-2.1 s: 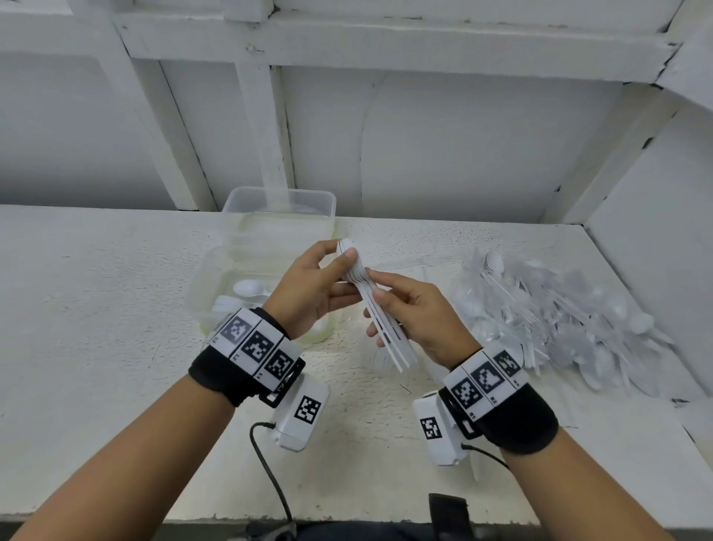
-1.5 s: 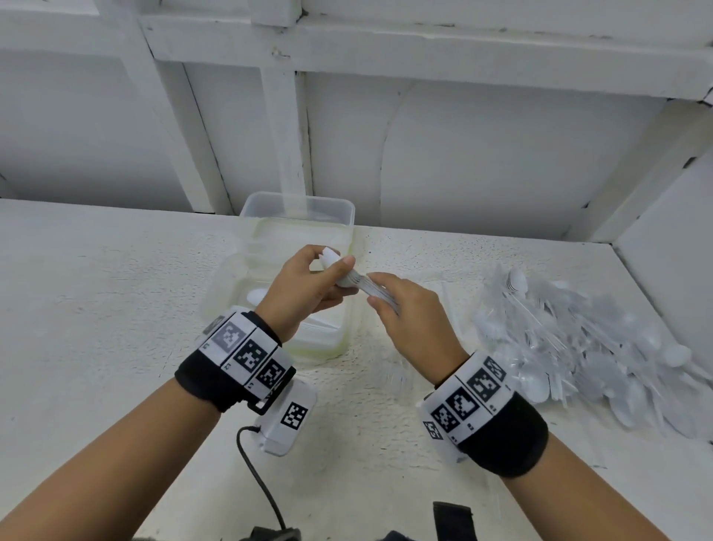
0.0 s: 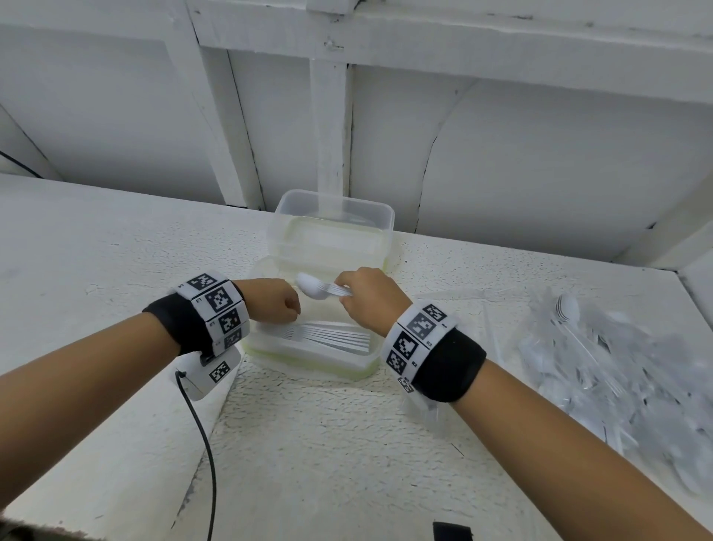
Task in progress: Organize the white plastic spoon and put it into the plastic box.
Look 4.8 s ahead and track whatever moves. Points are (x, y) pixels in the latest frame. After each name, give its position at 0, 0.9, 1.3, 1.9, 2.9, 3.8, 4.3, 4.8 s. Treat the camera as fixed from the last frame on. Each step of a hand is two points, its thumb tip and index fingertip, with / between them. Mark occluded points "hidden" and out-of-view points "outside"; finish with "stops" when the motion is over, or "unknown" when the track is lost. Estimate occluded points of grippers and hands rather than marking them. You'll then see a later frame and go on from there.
stack of white plastic spoons: (328, 289) (306, 313) (301, 322) (301, 318) (314, 316) stops
left hand: (293, 311)/(299, 312) (261, 268)/(262, 260) (250, 280)/(256, 272) (250, 278)/(254, 274) (495, 367)/(498, 361) (491, 433)/(465, 425) (521, 411)/(546, 396) (526, 423)/(538, 397)
right hand: (348, 291)/(339, 287) (315, 322)/(311, 305) (315, 317)/(309, 311) (316, 319)/(308, 305) (530, 385)/(516, 365) (513, 444)/(499, 422) (556, 441)/(554, 437) (567, 424)/(545, 414)

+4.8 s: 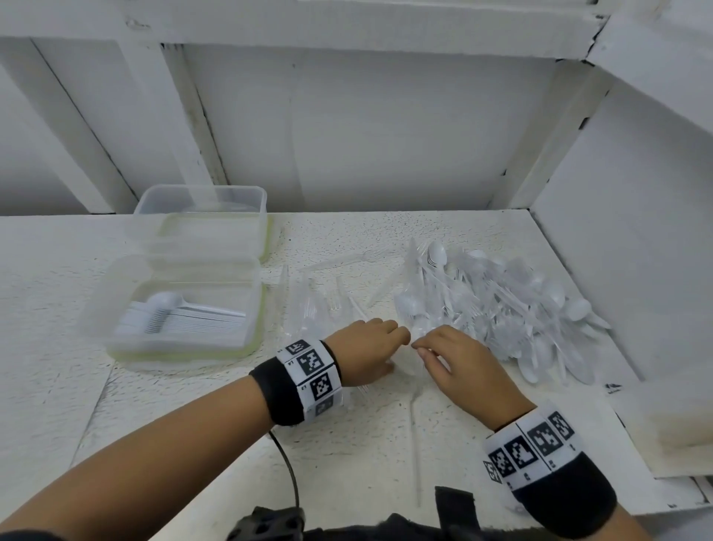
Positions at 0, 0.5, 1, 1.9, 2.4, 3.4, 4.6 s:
bunch of white plastic spoons: hidden (302, 271) (272, 306) (292, 315) (280, 320) (283, 326) (314, 327)
left hand: (396, 360)/(406, 336) (293, 242)/(300, 245) (285, 280)/(288, 278) (302, 316)/(310, 319) (289, 321)/(299, 324) (291, 327)/(302, 328) (324, 329)/(333, 333)
right hand: (417, 350)/(408, 348) (409, 332)/(404, 323) (386, 345)/(395, 323) (415, 343)/(418, 319) (386, 359)/(388, 367) (386, 361)/(382, 373) (384, 336)/(376, 340)

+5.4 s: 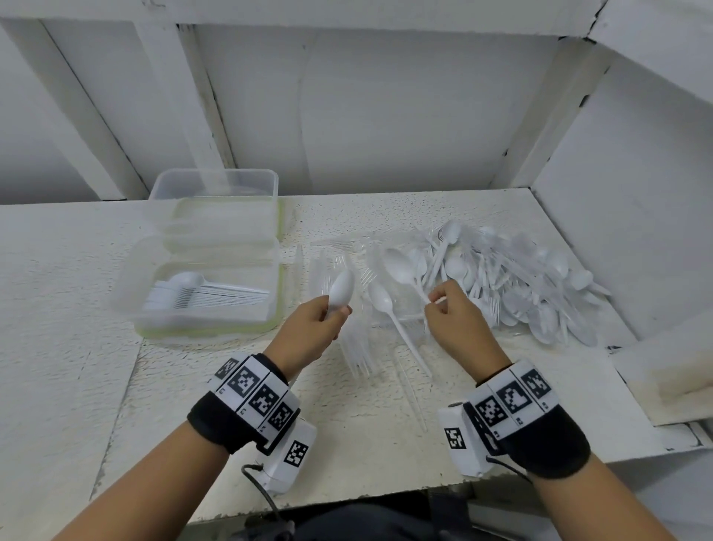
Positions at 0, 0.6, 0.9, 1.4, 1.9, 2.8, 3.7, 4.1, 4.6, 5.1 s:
bunch of white plastic spoons: (334, 301) (396, 309) (389, 303) (368, 267) (372, 271) (367, 285) (331, 284) (335, 282) (363, 279) (431, 285)
handful of white plastic spoons: (414, 283) (491, 268) (481, 289) (526, 236) (512, 239) (484, 312) (373, 296) (478, 329) (473, 313) (562, 246)
left hand: (346, 305)/(351, 313) (402, 316)/(376, 320) (386, 310)/(371, 318) (371, 268)/(370, 280) (377, 271)/(386, 278) (371, 291)/(380, 300) (338, 288)/(346, 294) (339, 289)/(347, 295) (370, 286)/(372, 297) (436, 298)/(424, 306)
right hand: (426, 300)/(424, 297) (485, 279)/(493, 301) (469, 301)/(487, 315) (499, 241)/(500, 243) (493, 234)/(492, 249) (470, 319)/(469, 316) (370, 315)/(386, 334) (476, 339)/(466, 325) (450, 323)/(460, 311) (548, 242)/(538, 252)

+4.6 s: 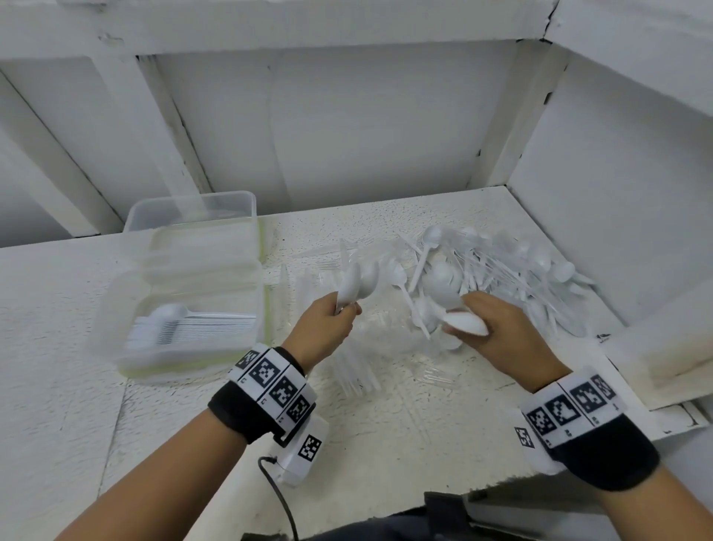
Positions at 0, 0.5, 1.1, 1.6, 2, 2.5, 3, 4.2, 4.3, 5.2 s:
bunch of white plastic spoons: (350, 294) (418, 293) (414, 304) (326, 274) (285, 303) (277, 307) (288, 306) (303, 305) (303, 308) (280, 334)
handful of white plastic spoons: (462, 318) (541, 245) (506, 266) (397, 291) (354, 290) (348, 261) (338, 275) (335, 280) (333, 284) (311, 342)
left hand: (357, 301)/(360, 311) (425, 305)/(413, 316) (415, 329)/(401, 329) (361, 286)/(357, 298) (299, 276)/(314, 315) (252, 280)/(303, 304) (293, 296)/(296, 273) (301, 288)/(314, 295) (300, 293)/(312, 308) (298, 280)/(292, 291)
right hand: (441, 330)/(450, 316) (527, 243)/(519, 252) (479, 273)/(482, 279) (370, 325)/(382, 287) (331, 294)/(350, 296) (331, 275)/(340, 287) (312, 278)/(317, 296) (311, 277)/(311, 303) (304, 281)/(311, 299) (298, 344)/(312, 339)

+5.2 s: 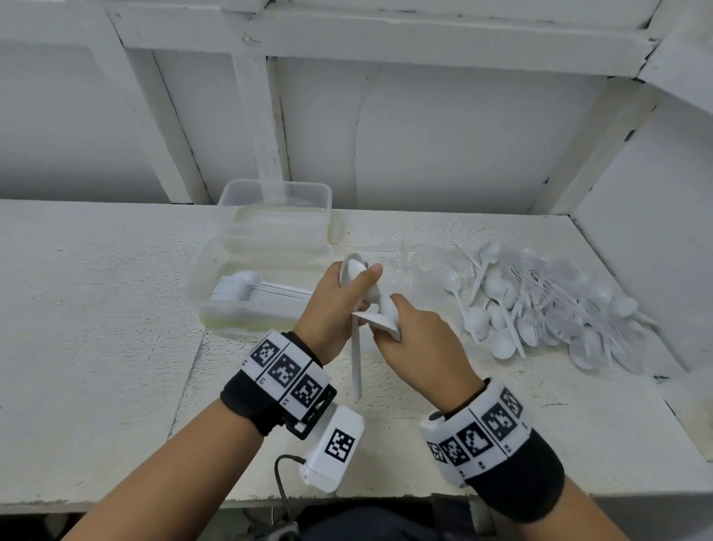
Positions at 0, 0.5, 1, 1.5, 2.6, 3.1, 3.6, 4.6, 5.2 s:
bunch of white plastic spoons: (356, 307) (314, 288) (333, 303) (353, 311) (354, 305) (350, 288) (358, 255) (283, 254) (270, 270)
handful of white plastic spoons: (382, 319) (395, 321) (398, 296) (374, 302) hidden hidden hidden hidden hidden
left hand: (381, 261)/(372, 271) (291, 241)/(302, 247) (332, 257)/(329, 256) (358, 275)/(361, 266) (340, 259)/(359, 272) (334, 244)/(344, 257) (304, 248)/(315, 256) (254, 278)/(249, 272) (246, 276)/(254, 282)
right hand: (371, 318)/(384, 316) (369, 321)/(366, 302) (380, 291)/(384, 286) (361, 296)/(368, 302) (357, 288)/(349, 288) (347, 306)/(351, 269) (371, 263)/(362, 256) (302, 250)/(297, 244) (287, 262)/(277, 258)

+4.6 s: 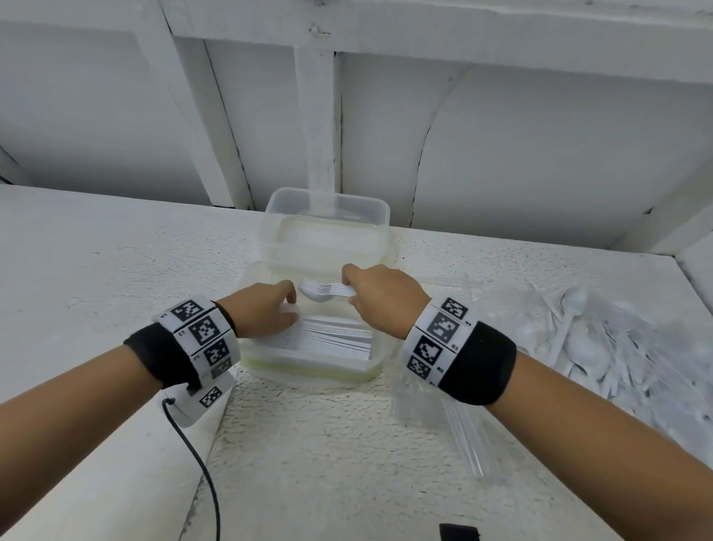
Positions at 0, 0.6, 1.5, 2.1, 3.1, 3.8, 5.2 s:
bunch of white plastic spoons: (332, 290) (314, 302) (301, 319) (301, 321) (309, 307) stops
left hand: (297, 312)/(291, 300) (289, 310)/(296, 314) (242, 287)/(245, 264) (242, 287)/(245, 266) (447, 366)/(442, 353) (503, 416)/(498, 400) (535, 369)/(531, 387)
right hand: (356, 289)/(350, 279) (335, 297)/(323, 289) (321, 317)/(308, 308) (324, 318)/(310, 308) (496, 350)/(482, 326) (541, 398)/(542, 369) (565, 344)/(568, 329)

